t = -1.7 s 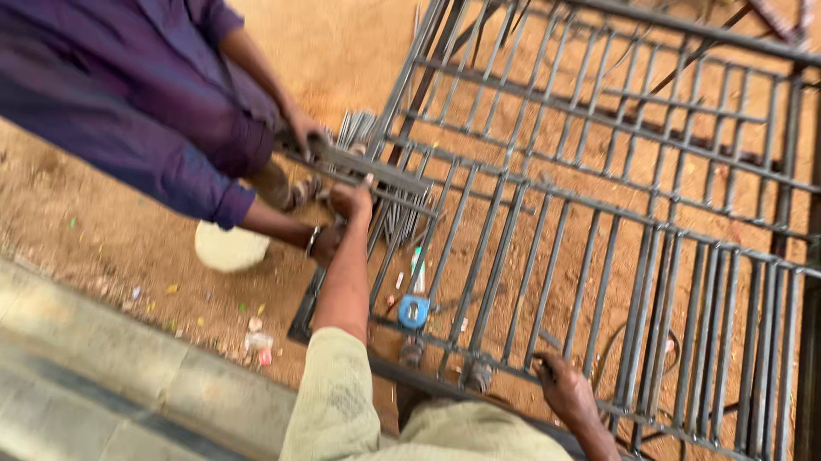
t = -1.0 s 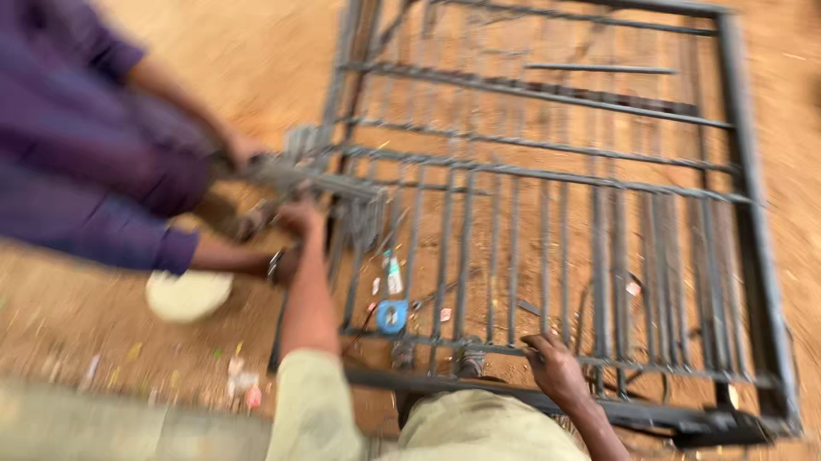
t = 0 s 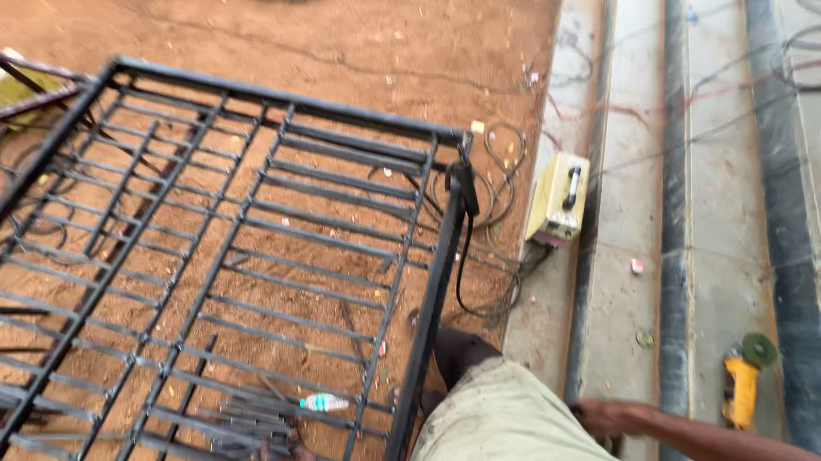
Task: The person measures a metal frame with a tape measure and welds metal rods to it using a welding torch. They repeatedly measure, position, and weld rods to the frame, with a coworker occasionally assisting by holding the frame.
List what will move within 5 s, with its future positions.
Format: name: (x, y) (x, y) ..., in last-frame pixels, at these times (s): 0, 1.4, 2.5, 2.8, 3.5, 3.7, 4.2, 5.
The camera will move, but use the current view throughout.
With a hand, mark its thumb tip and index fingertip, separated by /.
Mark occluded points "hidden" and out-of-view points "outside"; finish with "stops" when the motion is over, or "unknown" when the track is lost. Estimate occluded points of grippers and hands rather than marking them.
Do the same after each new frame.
black welding torch (electrode holder): (464, 187) (487, 159) (506, 258) (492, 256) (479, 249) stops
right hand: (571, 412)/(563, 414) (472, 180)/(498, 160) (503, 277)/(515, 247) (482, 295)/(500, 242) (476, 291)/(493, 236) stops

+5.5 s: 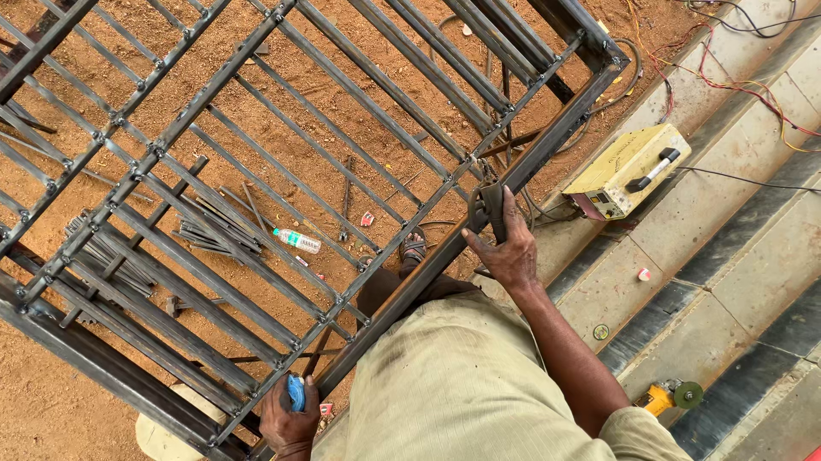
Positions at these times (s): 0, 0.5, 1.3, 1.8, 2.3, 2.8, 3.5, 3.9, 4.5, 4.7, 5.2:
blue tape measure: (295, 392) (296, 393) (294, 394) (289, 407) (328, 348) (398, 277) (204, 325) (191, 331) (164, 302) (166, 298) (173, 277)
black welding torch (electrode holder): (493, 209) (493, 210) (504, 204) (513, 195) (515, 193) (550, 196) (512, 178) (442, 240) (360, 321) (354, 324) (349, 334)
left hand: (309, 378)/(283, 378) (309, 378)/(284, 379) (307, 380)/(282, 380) (302, 390)/(277, 390) (346, 336)/(320, 326) (419, 278)/(393, 256) (224, 302)/(172, 327) (204, 318)/(168, 328) (205, 292)/(183, 293) (210, 291)/(181, 289) (219, 269)/(183, 270)
right hand: (464, 236)/(510, 188) (465, 237)/(511, 188) (472, 226)/(521, 180) (478, 216)/(531, 174) (480, 216)/(529, 173) (514, 211)/(567, 185) (484, 202)/(519, 163) (445, 252)/(444, 227) (368, 353)/(351, 297) (362, 362)/(344, 300) (357, 377)/(341, 310)

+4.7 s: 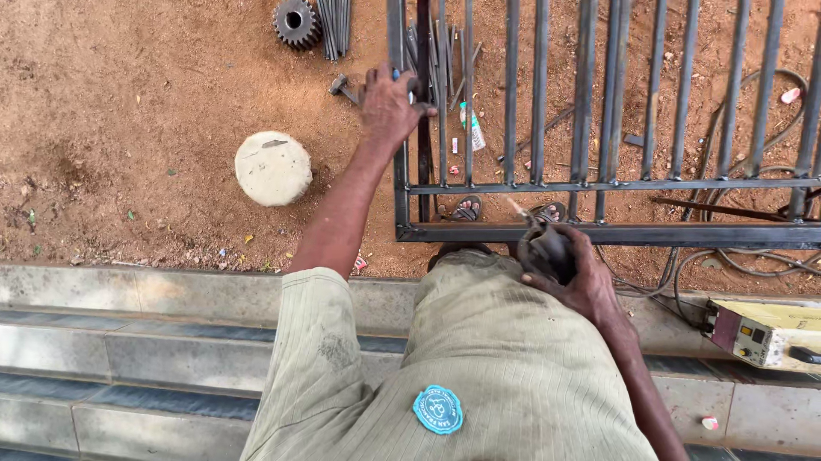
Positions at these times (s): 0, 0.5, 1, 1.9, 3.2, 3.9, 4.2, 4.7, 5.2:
blue tape measure: (402, 85) (420, 73) (414, 78) (442, 58) (472, 45) hidden hidden hidden (483, 51)
black welding torch (electrode holder): (549, 251) (534, 254) (530, 256) (614, 333) (467, 343) (457, 292) (465, 272) (477, 263) (480, 252)
left hand: (436, 112)/(416, 88) (459, 101)/(431, 75) (450, 91)/(424, 68) (456, 57)/(451, 21) (474, 60)/(476, 21) (478, 65)/(490, 29) (476, 69)/(490, 38) (479, 73)/(491, 39) (479, 61)/(490, 31)
right hand: (525, 284)/(558, 225) (508, 290)/(546, 230) (504, 288)/(553, 234) (570, 319)/(635, 338) (426, 332)/(489, 341) (417, 291)/(478, 285) (425, 274)/(487, 270) (445, 260)/(491, 256) (459, 254)/(485, 251)

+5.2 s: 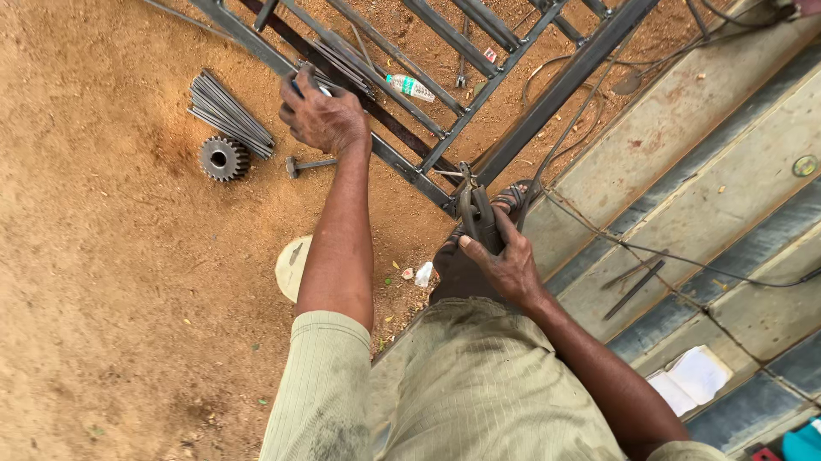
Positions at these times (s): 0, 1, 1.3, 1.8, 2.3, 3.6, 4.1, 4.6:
left hand: (329, 95)/(307, 74) (328, 89)/(311, 72) (328, 87)/(310, 72) (331, 87)/(313, 69) (332, 88)/(313, 70) (320, 85)/(297, 63) (322, 79)/(299, 62) (319, 73)/(298, 61)
right hand: (462, 242)/(487, 207) (460, 236)/(479, 207) (457, 237)/(477, 209) (456, 235)/(471, 205) (454, 240)/(470, 210) (449, 242)/(476, 195) (446, 244)/(469, 196) (447, 245)/(476, 192)

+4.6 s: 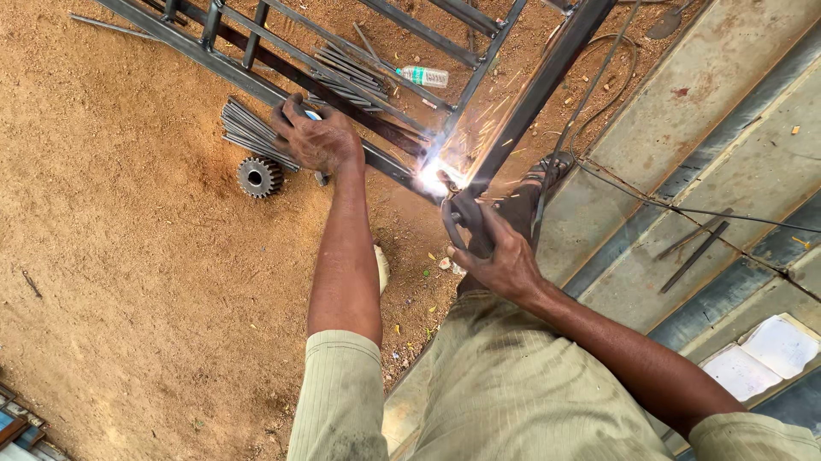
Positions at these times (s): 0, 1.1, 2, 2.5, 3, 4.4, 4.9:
blue tape measure: (312, 115) (290, 164) (342, 219) (341, 224) hidden (546, 147) (546, 138)
black welding torch (electrode holder): (471, 220) outside outside outside outside outside outside
left hand: (320, 107)/(299, 100) (299, 166)/(275, 153) (348, 211)/(330, 211) (347, 209)/(335, 214) unknown
right hand: (455, 254)/(479, 199) outside outside outside outside outside outside

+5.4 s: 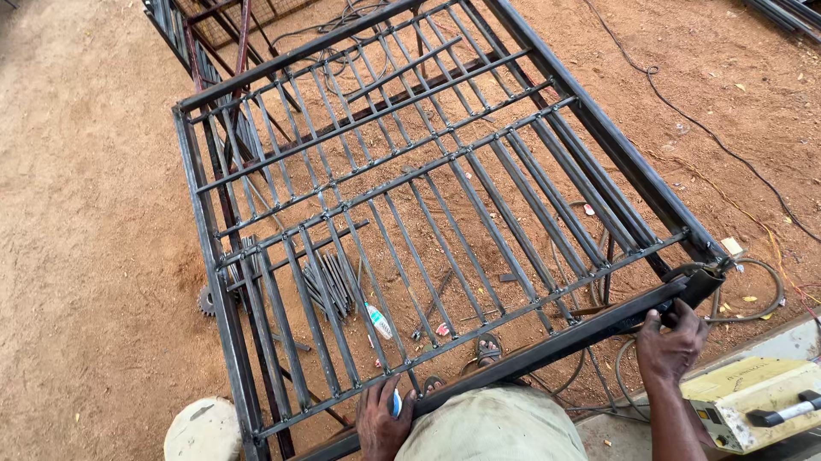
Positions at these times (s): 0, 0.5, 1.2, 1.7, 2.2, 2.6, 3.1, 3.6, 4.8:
blue tape measure: (396, 403) (399, 393) (477, 354) (530, 339) (558, 347) (568, 342) (564, 344) (539, 354) (564, 345)
left hand: (412, 395)/(395, 375) (416, 388)/(393, 368) (447, 364)/(433, 343) (392, 333)/(356, 312) (391, 317)/(362, 302) (389, 321)/(365, 302) (380, 321)/(376, 326) (373, 296)/(363, 305) (355, 321)/(341, 334)
right hand: (653, 317)/(678, 307) (592, 303)/(601, 291) (475, 334)/(466, 327) (526, 335)/(517, 309) (552, 341)/(558, 328) (566, 333)/(565, 323) (553, 335)/(559, 329) (529, 351)/(539, 342) (550, 333)/(561, 331)

